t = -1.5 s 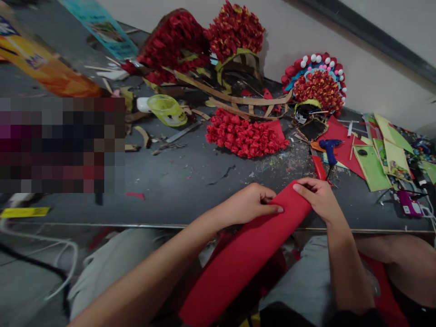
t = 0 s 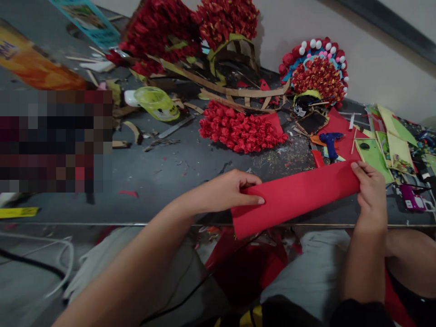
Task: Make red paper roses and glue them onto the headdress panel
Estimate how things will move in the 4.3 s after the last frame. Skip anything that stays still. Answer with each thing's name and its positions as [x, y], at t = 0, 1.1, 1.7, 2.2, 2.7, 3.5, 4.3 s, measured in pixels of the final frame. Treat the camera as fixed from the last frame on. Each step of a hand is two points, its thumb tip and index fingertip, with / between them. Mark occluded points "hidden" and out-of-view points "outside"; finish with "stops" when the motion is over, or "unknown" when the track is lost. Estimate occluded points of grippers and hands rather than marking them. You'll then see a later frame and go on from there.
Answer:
red paper sheet: [298, 195] [303, 178] [300, 178] [299, 178] [298, 178] [253, 178] [234, 173]
right hand: [351, 163]/[353, 162] [360, 163]/[362, 162] [360, 162]/[361, 162] [358, 162]/[360, 162] [358, 161]/[359, 162] [322, 163]/[320, 164] [286, 162]/[285, 165]

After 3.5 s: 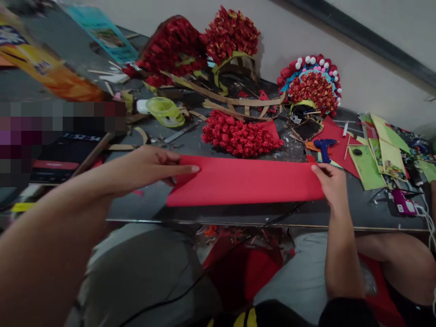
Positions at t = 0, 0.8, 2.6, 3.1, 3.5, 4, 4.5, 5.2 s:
red paper sheet: [249, 181] [231, 176] [222, 178] [222, 178] [226, 175] [216, 175] [214, 174] [251, 143]
left hand: [201, 172]/[189, 181] [191, 165]/[214, 163] unknown
right hand: [313, 167]/[313, 169] [281, 167]/[281, 169] [279, 205]/[278, 194] [291, 201]/[290, 196] [274, 192]/[273, 186] [278, 187]/[271, 188] [282, 185]/[275, 191] [312, 167]/[311, 167]

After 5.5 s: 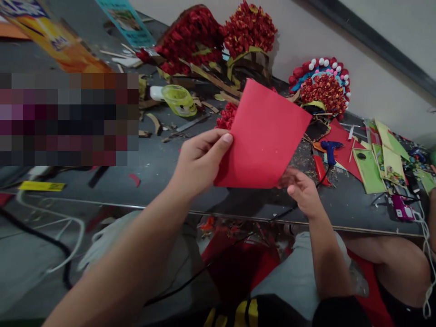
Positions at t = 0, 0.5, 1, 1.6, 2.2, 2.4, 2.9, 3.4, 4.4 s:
red paper sheet: [262, 136] [288, 157] [282, 148] [278, 146] [289, 156] [290, 159] [293, 152] [269, 159] [284, 184]
left hand: [233, 137]/[234, 145] [265, 169]/[267, 174] [257, 159]/[258, 164] [258, 157]/[257, 162] [268, 168]/[269, 172] [268, 168]/[269, 173] [261, 159]/[267, 161] [252, 149]/[254, 143] [266, 167]/[268, 172]
right hand: [290, 186]/[276, 172] [294, 168]/[291, 172] [316, 163]/[307, 169] [310, 163]/[301, 166] [296, 172]/[294, 165] [295, 176]/[294, 173] [317, 166]/[315, 156] [298, 180]/[290, 164] [307, 176]/[313, 174]

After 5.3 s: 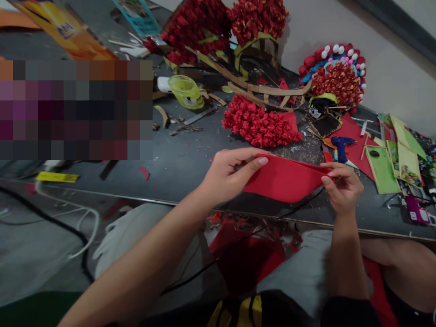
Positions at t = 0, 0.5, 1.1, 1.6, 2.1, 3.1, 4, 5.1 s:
red paper sheet: [286, 179] [286, 175] [279, 178] [275, 181] [280, 179] [283, 181] [280, 177] [273, 154]
left hand: [266, 159]/[270, 160] [265, 160]/[269, 159] [262, 158]/[265, 160] [263, 167]/[271, 171] [259, 162]/[266, 165] [262, 160]/[266, 161] [258, 155]/[264, 156] [238, 138]/[240, 134]
right hand: [321, 178]/[327, 178] [323, 173]/[333, 165] [317, 178]/[323, 177] [314, 174]/[316, 176] [325, 176]/[339, 180] [319, 174]/[316, 174] [315, 173]/[315, 182] [303, 171]/[299, 172]

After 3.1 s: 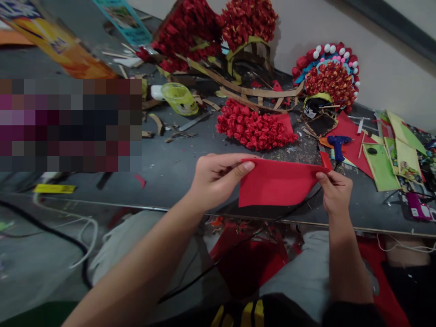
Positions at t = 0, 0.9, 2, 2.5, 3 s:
red paper sheet: [278, 183] [275, 179] [267, 157] [282, 172] [269, 226]
left hand: [255, 163]/[260, 163] [251, 158]/[258, 159] [229, 142]/[233, 138] [254, 154]/[257, 153] [280, 189]/[280, 192]
right hand: [314, 174]/[312, 175] [310, 173]/[312, 183] [299, 171]/[295, 173] [305, 173]/[300, 170] [289, 191]/[289, 205]

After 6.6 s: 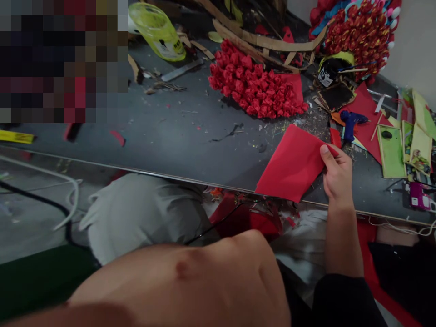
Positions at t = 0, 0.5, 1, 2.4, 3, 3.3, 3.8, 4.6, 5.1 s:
red paper sheet: [292, 165] [294, 166] [294, 184] [281, 188] [282, 179] [273, 186] [272, 202] [287, 188] [292, 183]
right hand: [321, 147]/[316, 148] [326, 145]/[318, 146] [329, 146]/[319, 148] [305, 159]/[298, 162] [301, 164]/[300, 160] [299, 173]/[296, 170] [293, 185]/[289, 184] [306, 170]/[304, 174] [314, 161]/[309, 160]

